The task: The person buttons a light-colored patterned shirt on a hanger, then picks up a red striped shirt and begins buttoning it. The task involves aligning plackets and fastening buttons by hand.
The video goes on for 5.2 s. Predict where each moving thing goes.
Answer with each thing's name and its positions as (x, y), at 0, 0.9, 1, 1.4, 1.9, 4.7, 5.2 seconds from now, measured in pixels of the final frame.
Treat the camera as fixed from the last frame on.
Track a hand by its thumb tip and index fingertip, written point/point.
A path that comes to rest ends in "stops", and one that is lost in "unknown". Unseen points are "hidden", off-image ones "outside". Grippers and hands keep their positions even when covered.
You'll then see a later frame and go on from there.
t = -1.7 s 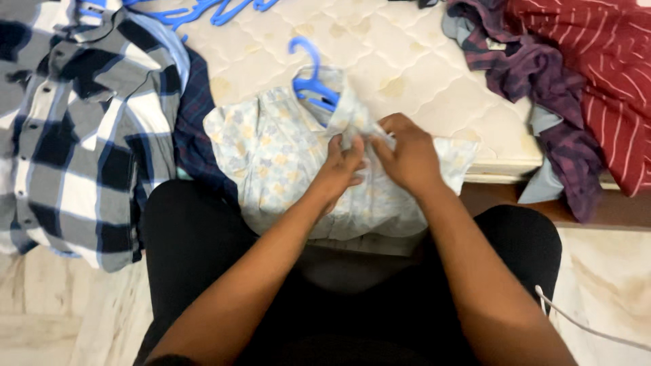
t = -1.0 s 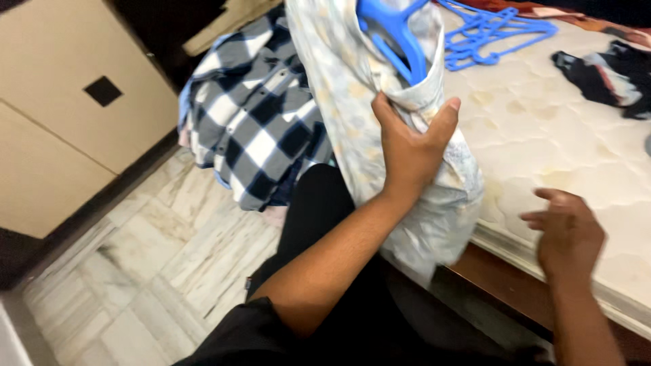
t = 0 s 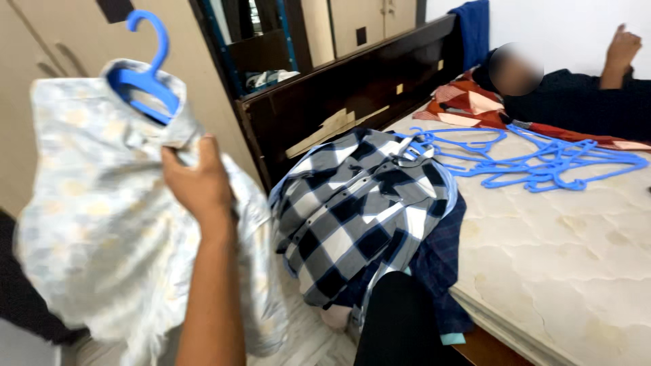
light patterned shirt on blue hanger: (137, 224) (310, 215) stops
left hand: (209, 136)/(187, 131) (463, 290)/(441, 258) (467, 300)/(449, 264) (478, 308)/(465, 273) (476, 319)/(480, 275) (502, 329)/(483, 271) (499, 330)/(487, 273)

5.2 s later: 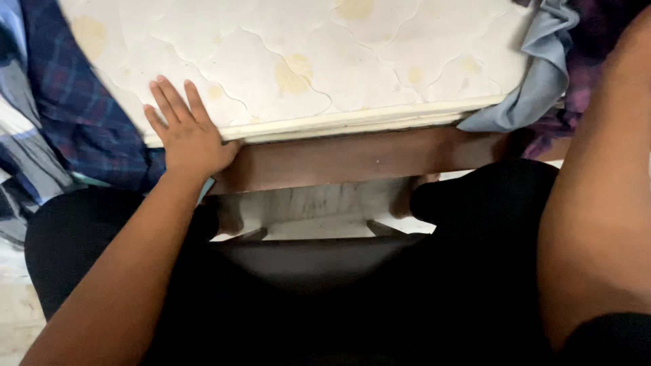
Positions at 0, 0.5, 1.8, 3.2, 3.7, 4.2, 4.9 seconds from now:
red striped shirt: outside (568, 8) (251, 115) hidden hidden hidden hidden
left hand: (240, 141)/(181, 81) (237, 137)/(182, 75) (253, 126)/(261, 117) (244, 142)/(227, 106) (341, 257)/(353, 183) (147, 162)/(137, 142) (212, 207)/(195, 199)

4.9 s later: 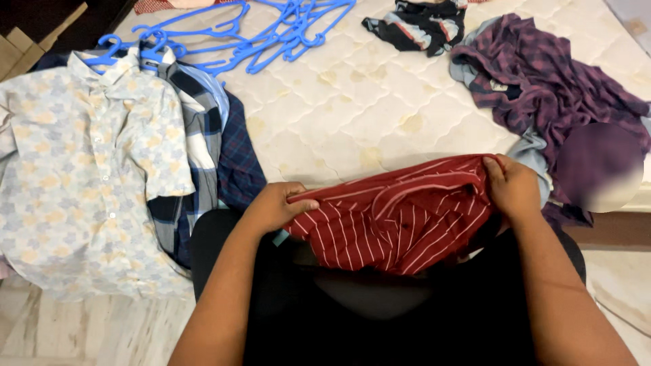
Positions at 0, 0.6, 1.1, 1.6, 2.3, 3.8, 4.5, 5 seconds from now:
red striped shirt: (392, 219) (335, 198) (353, 187) (354, 152) (365, 158) (370, 145) (342, 160) (343, 151)
left hand: (314, 209)/(302, 205) (155, 153)/(164, 156) (192, 106)/(192, 112) unknown
right hand: (484, 162)/(482, 167) (484, 161)/(493, 159) (542, 153)/(538, 156) (392, 95)/(409, 82) (399, 204)/(411, 166) (499, 159)/(503, 171) (521, 176)/(517, 192) (468, 187)/(478, 186)

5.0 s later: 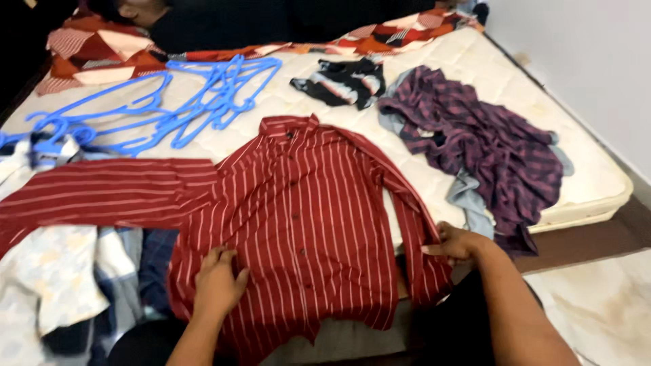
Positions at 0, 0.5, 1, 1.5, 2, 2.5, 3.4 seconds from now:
red striped shirt: (295, 229) (306, 235) (308, 245) (312, 231) (325, 250) stops
left hand: (246, 269)/(233, 247) (246, 265)/(231, 254) (213, 260)/(205, 256) (202, 252)/(199, 245) (247, 332)/(240, 331) (312, 253)/(311, 233) (310, 246)/(313, 216)
right hand: (424, 241)/(433, 236) (499, 195)/(490, 182) (400, 218)/(415, 210) (405, 213)/(409, 216) (446, 256)/(457, 254) (337, 240)/(337, 235) (322, 239)/(330, 242)

